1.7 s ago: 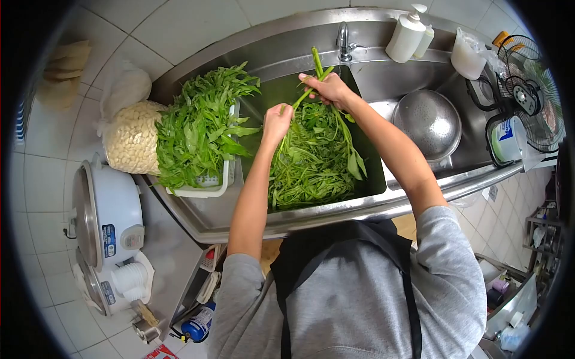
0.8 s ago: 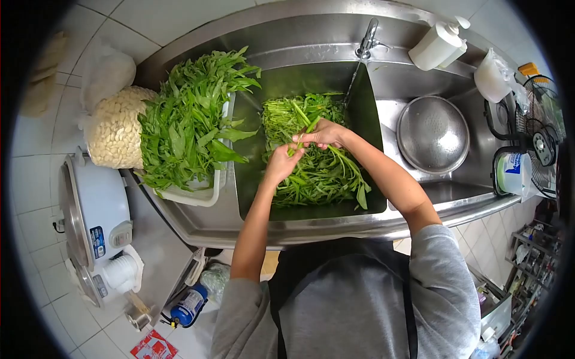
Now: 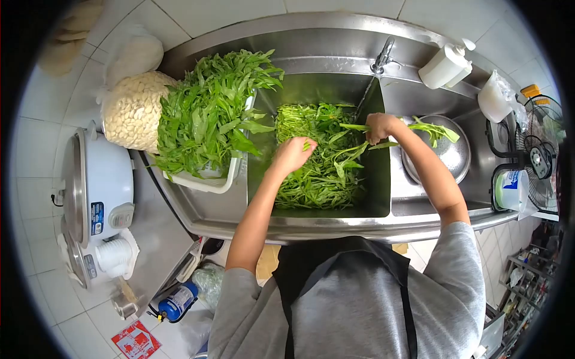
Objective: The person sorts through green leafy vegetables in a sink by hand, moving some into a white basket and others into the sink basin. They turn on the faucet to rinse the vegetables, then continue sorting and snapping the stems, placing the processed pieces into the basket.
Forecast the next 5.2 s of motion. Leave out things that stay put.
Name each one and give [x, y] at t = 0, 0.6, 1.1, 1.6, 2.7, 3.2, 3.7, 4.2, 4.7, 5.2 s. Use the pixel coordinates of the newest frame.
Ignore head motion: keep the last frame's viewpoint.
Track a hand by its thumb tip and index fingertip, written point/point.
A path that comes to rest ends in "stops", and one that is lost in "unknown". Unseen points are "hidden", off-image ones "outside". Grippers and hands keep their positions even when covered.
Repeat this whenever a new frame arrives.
small bunch of water spinach stems: [385, 135] [375, 121] [388, 117] [378, 120] [344, 125] [347, 121] [341, 122] [333, 120] [341, 104] [381, 106]
handful of water spinach leaves: [304, 149] [312, 169] [267, 191] [290, 154] [318, 151] [316, 152] [308, 160] [302, 163] [293, 156] [269, 171]
left hand: [315, 146]/[314, 142] [332, 156]/[332, 156] [294, 173]/[291, 173] [330, 142]/[326, 139] [341, 150]/[329, 147] [326, 146]/[323, 148] [317, 143]/[317, 152] [317, 142]/[320, 150] [280, 122]/[288, 131] [257, 136]/[257, 140]
right hand: [376, 143]/[372, 136] [367, 137]/[363, 130] [376, 125]/[370, 125] [358, 127]/[360, 132] [337, 96]/[331, 98] [344, 91]/[340, 102] [322, 95]/[323, 104] [311, 92]/[317, 101] [321, 83]/[333, 96] [383, 70]/[381, 78]

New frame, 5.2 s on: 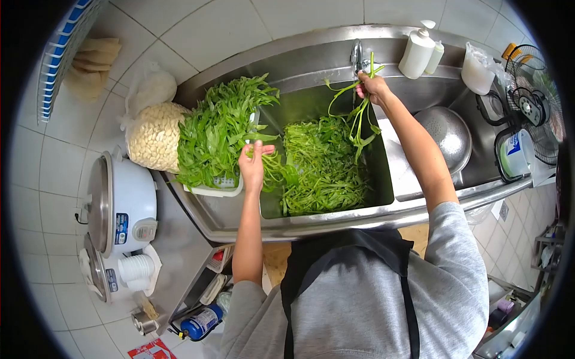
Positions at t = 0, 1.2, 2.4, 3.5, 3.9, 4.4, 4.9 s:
small bunch of water spinach stems: [363, 101] [355, 144] [347, 101] [337, 114] [336, 115] [350, 109] [352, 100]
handful of water spinach leaves: [271, 167] [302, 170] hidden hidden hidden hidden hidden
left hand: [257, 138]/[259, 143] [297, 151]/[295, 154] [344, 89]/[342, 89] [318, 102]/[323, 105] [316, 96]/[321, 98] [354, 95]/[352, 98] [355, 87]/[353, 90]
right hand: [356, 69]/[357, 77] [346, 130]/[352, 136] [348, 76]/[343, 75] [345, 100]/[342, 96] [351, 95]/[351, 98] [375, 72]/[380, 66] [375, 63]/[374, 67]

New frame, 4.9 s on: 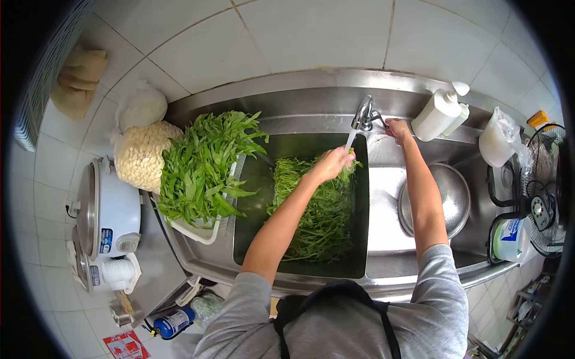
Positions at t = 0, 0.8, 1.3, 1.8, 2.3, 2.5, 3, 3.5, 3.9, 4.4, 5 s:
small bunch of water spinach stems: [345, 167] [338, 166] [305, 182] [238, 203] hidden hidden hidden hidden hidden hidden hidden
left hand: [353, 153]/[350, 154] [345, 147]/[340, 146] [303, 166]/[299, 170] [219, 185]/[232, 185] [152, 227]/[160, 218] [151, 233]/[159, 222] [282, 247]/[282, 236] [286, 214]/[281, 209] [294, 225]/[288, 218] [299, 222]/[292, 215] [307, 231]/[299, 227]
right hand: [386, 115]/[384, 119] [344, 163]/[345, 164] [334, 193]/[333, 193] [248, 214]/[228, 190] [207, 224]/[200, 222] [191, 233]/[178, 226] [300, 220]/[295, 218] [382, 113]/[383, 115] [393, 118]/[390, 113] [301, 176]/[302, 171] [301, 179]/[295, 171]

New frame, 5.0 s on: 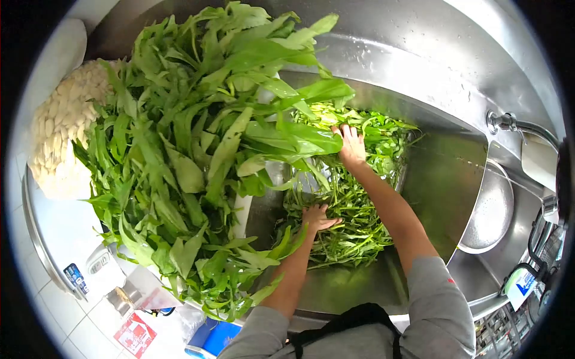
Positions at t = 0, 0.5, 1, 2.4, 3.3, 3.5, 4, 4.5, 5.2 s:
large bunch of water spinach stems: [352, 136] [344, 138] [362, 143] [486, 271] [490, 298] [492, 283] [484, 349] [491, 311] [491, 321]
handful of water spinach leaves: hidden hidden hidden [380, 297] [363, 321] [374, 336] outside [344, 342] [365, 343]
left hand: [341, 219]/[325, 203] [324, 190]/[314, 171] [344, 158]/[352, 140] [419, 294]/[417, 275] [397, 322]/[392, 308] [383, 343]/[382, 328] outside/[399, 352] [391, 348]/[390, 327] [404, 342]/[399, 333]
right hand: [343, 140]/[335, 125] [331, 152]/[334, 134] [351, 156]/[359, 134] [507, 250]/[501, 198] [549, 260]/[532, 239] unknown

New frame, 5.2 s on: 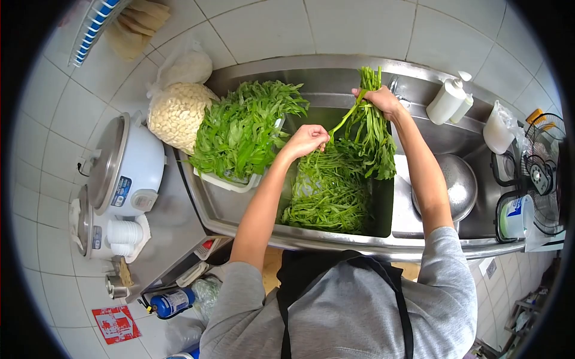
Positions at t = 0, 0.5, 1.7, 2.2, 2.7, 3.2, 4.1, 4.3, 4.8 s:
large bunch of water spinach stems: [374, 124] [357, 146] [354, 150] [349, 150] [351, 141] [348, 144] [350, 147] [350, 145] [348, 150]
handful of water spinach leaves: [316, 146] [311, 154] [314, 172] [313, 161] [304, 170] [304, 162] [308, 161] [308, 162] [309, 168]
left hand: [328, 135]/[329, 140] [326, 149]/[319, 149] [331, 168]/[329, 173] [329, 151]/[324, 151] [313, 148]/[317, 153] [308, 139]/[312, 148] [320, 145]/[320, 147] [319, 149]/[320, 152] [324, 151]/[324, 154]
right hand: [353, 89]/[359, 96] [331, 127]/[338, 127] [338, 127]/[338, 126] [328, 130]/[333, 133] [330, 123]/[330, 117] [328, 127]/[327, 125] [326, 123]/[335, 132] [327, 126]/[333, 128] [327, 134]/[330, 132]

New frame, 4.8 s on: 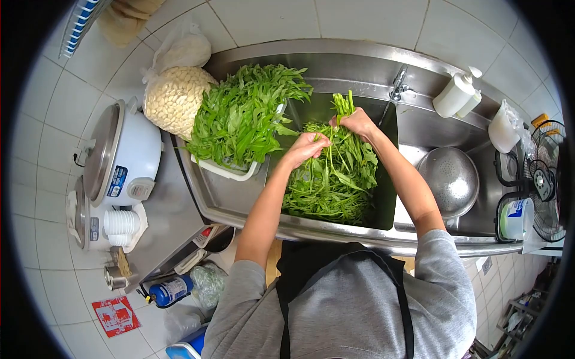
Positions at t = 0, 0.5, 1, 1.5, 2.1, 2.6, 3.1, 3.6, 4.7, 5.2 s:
large bunch of water spinach stems: [353, 139] [339, 148] [345, 173] [343, 162] [349, 156] [347, 150] [342, 150] [346, 151] [357, 147] [361, 142]
handful of water spinach leaves: [313, 156] [305, 157] [284, 167] [314, 166] [306, 160] [304, 166] [303, 168] [306, 155] [310, 160] [307, 161]
left hand: [329, 139]/[328, 143] [305, 135]/[309, 142] [292, 149]/[291, 154] [331, 154]/[322, 153] [320, 154]/[316, 155] [316, 147]/[320, 151] [312, 141]/[314, 146] [321, 145]/[314, 145] [330, 149]/[326, 146] [326, 151]/[319, 150]
right hand: [332, 122]/[335, 120] [326, 129]/[331, 127] [326, 175]/[321, 167] [328, 136]/[329, 139] [326, 139]/[325, 134] [328, 128]/[328, 128] [321, 132]/[324, 133] [324, 138]/[325, 135] [336, 133]/[332, 122] [339, 117]/[346, 122]

